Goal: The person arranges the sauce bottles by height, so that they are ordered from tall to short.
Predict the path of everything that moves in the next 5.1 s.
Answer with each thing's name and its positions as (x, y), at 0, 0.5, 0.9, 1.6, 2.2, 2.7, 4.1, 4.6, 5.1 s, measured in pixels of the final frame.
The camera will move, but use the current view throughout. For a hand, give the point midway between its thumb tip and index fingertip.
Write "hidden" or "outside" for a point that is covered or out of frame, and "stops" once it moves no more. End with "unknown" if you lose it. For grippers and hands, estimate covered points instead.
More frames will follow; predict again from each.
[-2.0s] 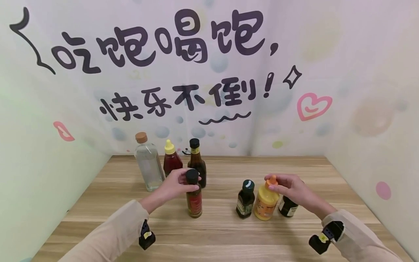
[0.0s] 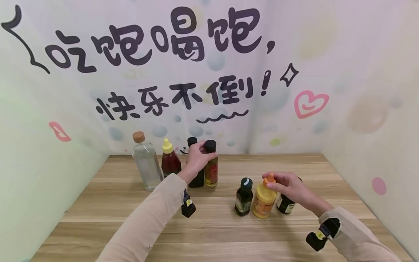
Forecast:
left hand: (214, 147) (220, 149) (220, 151) (219, 150) (218, 151) (219, 146) (239, 158) (251, 176) (252, 185)

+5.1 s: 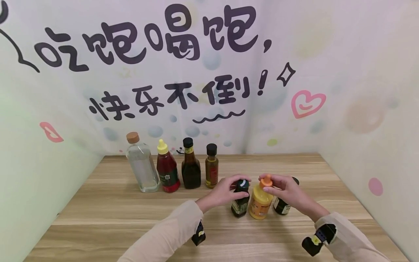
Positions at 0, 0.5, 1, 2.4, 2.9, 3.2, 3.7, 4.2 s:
yellow squeeze bottle with orange cap: (261, 199) (261, 199) (260, 199) (257, 174) (244, 168) (236, 169) (231, 170) (228, 170)
right hand: (261, 183) (260, 184) (259, 184) (254, 159) (242, 152) (234, 155) (228, 157) (226, 156)

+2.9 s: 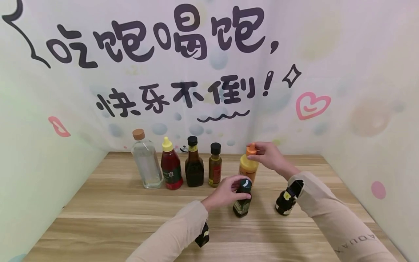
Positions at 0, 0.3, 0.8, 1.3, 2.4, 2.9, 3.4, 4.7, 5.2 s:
yellow squeeze bottle with orange cap: (248, 167) (240, 169) (235, 170) stops
right hand: (246, 152) (238, 155) (232, 157) (230, 156) (244, 149) (259, 152) (277, 163) (287, 183) (287, 183)

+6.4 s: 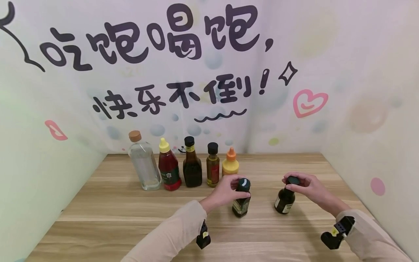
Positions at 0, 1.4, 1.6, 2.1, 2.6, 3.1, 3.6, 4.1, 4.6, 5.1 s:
dark square bottle with white mark on cap: (242, 199) (250, 180) (249, 178) (251, 175) stops
dark round bottle with white label: (285, 197) (285, 197) (285, 197) (285, 197) (285, 197) (285, 197) (285, 197) (286, 197) (284, 196) (281, 186)
left hand: (248, 186) (258, 170) (256, 166) (257, 164) stops
right hand: (285, 181) (285, 181) (286, 181) (285, 181) (285, 182) (285, 182) (284, 181) (284, 181) (282, 178) (279, 167)

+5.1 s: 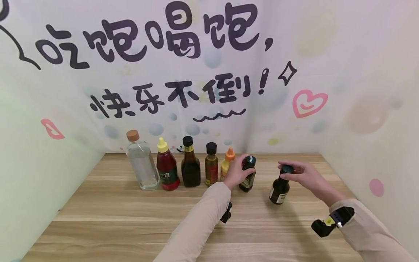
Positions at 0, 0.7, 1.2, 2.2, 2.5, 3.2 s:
dark round bottle with white label: (280, 187) (272, 177) (268, 177) stops
right hand: (278, 168) (269, 160) (265, 160) (263, 162) (262, 162) (269, 158)

